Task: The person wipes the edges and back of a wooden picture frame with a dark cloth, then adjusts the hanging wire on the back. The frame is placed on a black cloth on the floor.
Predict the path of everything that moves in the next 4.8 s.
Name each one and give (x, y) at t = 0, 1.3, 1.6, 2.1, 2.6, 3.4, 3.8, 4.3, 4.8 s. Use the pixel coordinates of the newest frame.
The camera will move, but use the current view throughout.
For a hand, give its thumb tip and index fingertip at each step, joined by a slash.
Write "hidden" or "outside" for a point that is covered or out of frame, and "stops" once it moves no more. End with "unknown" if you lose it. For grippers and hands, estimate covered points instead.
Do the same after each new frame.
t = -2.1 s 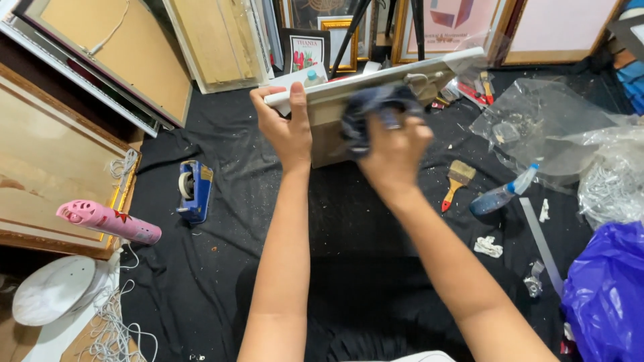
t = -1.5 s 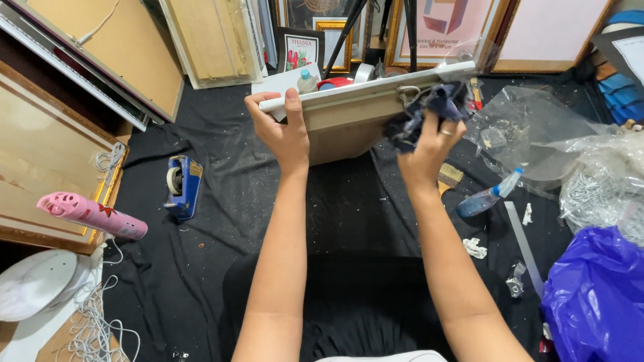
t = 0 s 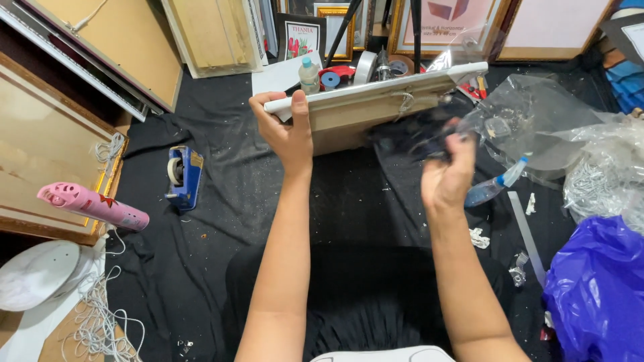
wooden picture frame with white corners: (370, 111) (374, 111) (371, 107) (370, 107) (372, 111) (360, 113) (325, 113) (379, 150) (366, 156)
dark blue wiping cloth: (418, 137) (417, 115) (386, 121) (459, 100) (340, 91) (390, 150) (405, 132) (406, 131) (382, 136)
left hand: (300, 93)/(280, 101) (308, 90)/(287, 98) (303, 83)/(283, 92) (302, 82)/(282, 92) (294, 90)/(279, 97) (268, 98)/(265, 108) (207, 129)/(226, 127) (256, 171)/(275, 170) (259, 179)/(274, 184)
right hand: (453, 135)/(460, 129) (388, 130)/(397, 120) (394, 132)/(389, 113) (467, 119)/(491, 104) (343, 101)/(330, 97) (393, 118)/(408, 96) (404, 106)/(412, 87) (381, 131)/(378, 122) (359, 135)/(350, 130)

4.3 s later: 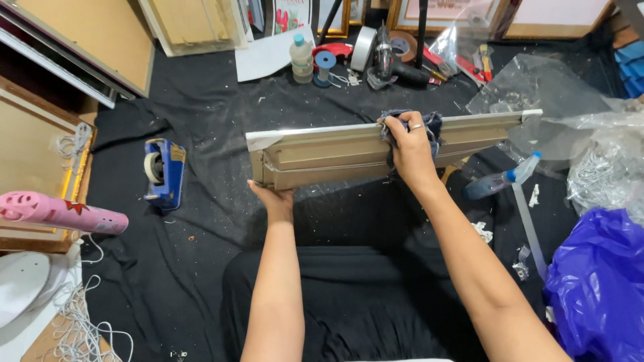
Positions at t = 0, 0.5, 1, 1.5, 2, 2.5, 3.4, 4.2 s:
wooden picture frame with white corners: (382, 151) (366, 154) (364, 152) (365, 149) (370, 145) stops
dark blue wiping cloth: (415, 133) (387, 136) (375, 137) (369, 138) (322, 146) (354, 134) (305, 149) (480, 121)
left hand: (245, 175)/(265, 169) (247, 178)/(263, 181) (242, 171)/(257, 172) (286, 131)/(281, 132) (287, 126)/(282, 132) (271, 117)/(284, 121) (274, 115)/(282, 124) (354, 117)/(343, 124)
right hand: (387, 132)/(384, 122) (361, 135)/(351, 129) (350, 136)/(340, 131) (365, 133)/(371, 121) (313, 165)/(302, 153) (341, 152)/(334, 140) (306, 153)/(298, 154) (485, 128)/(482, 117)

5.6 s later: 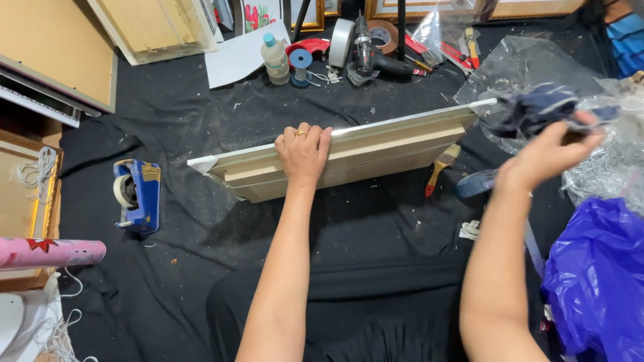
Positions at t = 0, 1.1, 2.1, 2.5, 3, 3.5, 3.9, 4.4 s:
wooden picture frame with white corners: (344, 155) (342, 156) (348, 155) (348, 154) (347, 153) (348, 155) (321, 155) (298, 161)
dark blue wiping cloth: (538, 111) (412, 132) (422, 139) (374, 141) (287, 173) (481, 152) (446, 154) (408, 150)
left hand: (328, 129)/(318, 139) (329, 130)/(317, 136) (286, 142)/(289, 142) (287, 124)/(288, 139) (289, 133)/(290, 139) (375, 134)/(363, 130) (340, 131)/(334, 128) (317, 137)/(311, 133)
right hand: (562, 128)/(576, 119) (411, 143)/(420, 133) (439, 147)/(431, 136) (378, 149)/(377, 135) (295, 163)/(288, 161) (499, 145)/(504, 140) (446, 147)/(450, 147) (414, 147)/(412, 143)

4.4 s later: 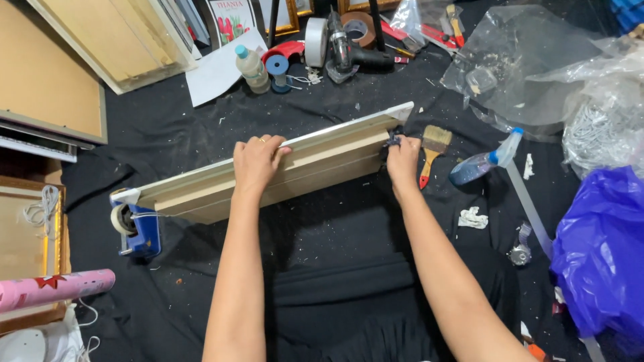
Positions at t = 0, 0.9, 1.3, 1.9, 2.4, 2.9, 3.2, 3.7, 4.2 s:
dark blue wiping cloth: (390, 147) (386, 168) (384, 171) (394, 165) (403, 156) (391, 158) (397, 152) (417, 150) (391, 166)
left hand: (289, 148)/(284, 145) (342, 142)/(326, 142) (342, 142)/(326, 143) (346, 144)/(328, 143) (344, 144)/(327, 143) (344, 141)/(327, 141) (345, 142)/(327, 142) (346, 145)/(328, 143) (346, 139)/(328, 139)
right hand: (395, 143)/(393, 139) (404, 157)/(398, 157) (406, 159)/(393, 161) (396, 158)/(402, 157) (403, 147)/(405, 144) (395, 159)/(396, 151) (395, 162)/(394, 157) (419, 148)/(435, 138) (393, 159)/(393, 155)

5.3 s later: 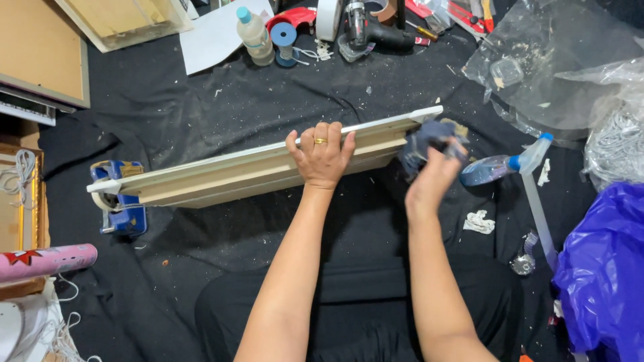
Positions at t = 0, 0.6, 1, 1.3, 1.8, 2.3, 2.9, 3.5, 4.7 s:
dark blue wiping cloth: (431, 147) (406, 135) (419, 135) (431, 135) (414, 131) (432, 128) (419, 150) (414, 157) (365, 151)
left hand: (355, 134)/(336, 130) (354, 134)/(335, 130) (351, 134)/(337, 130) (352, 135)/(337, 131) (351, 132)/(337, 130) (350, 134)/(336, 130) (351, 134)/(337, 130) (352, 133)/(338, 129) (242, 140)/(222, 143)
right hand: (427, 145)/(444, 136) (395, 151)/(400, 144) (427, 147)/(419, 136) (445, 150)/(433, 138) (417, 145)/(417, 130) (434, 132)/(443, 120) (417, 157)/(429, 147) (419, 155)/(423, 146) (370, 149)/(381, 140)

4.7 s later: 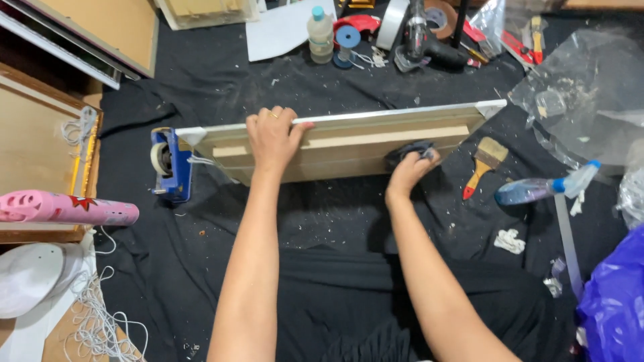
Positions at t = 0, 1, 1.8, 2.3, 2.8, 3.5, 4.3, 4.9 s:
wooden picture frame with white corners: (340, 147) (358, 144) (350, 166) (361, 171) (356, 176) (360, 179) (363, 173) (356, 182)
dark blue wiping cloth: (411, 156) (329, 170) (473, 191) (479, 197) (485, 189) (448, 185) (453, 194) (450, 192)
left hand: (312, 123)/(293, 123) (333, 124)/(311, 129) (340, 112)/(319, 126) (348, 119)/(332, 136) (343, 122)/(330, 126) (344, 131)/(329, 128) (327, 191)/(316, 175) (261, 201)/(248, 205)
right hand: (416, 154)/(427, 148) (313, 181)/(312, 181) (474, 164)/(474, 170) (480, 175)/(482, 179) (495, 173)/(510, 174) (451, 183)/(454, 186) (472, 176)/(489, 180) (457, 167)/(469, 163)

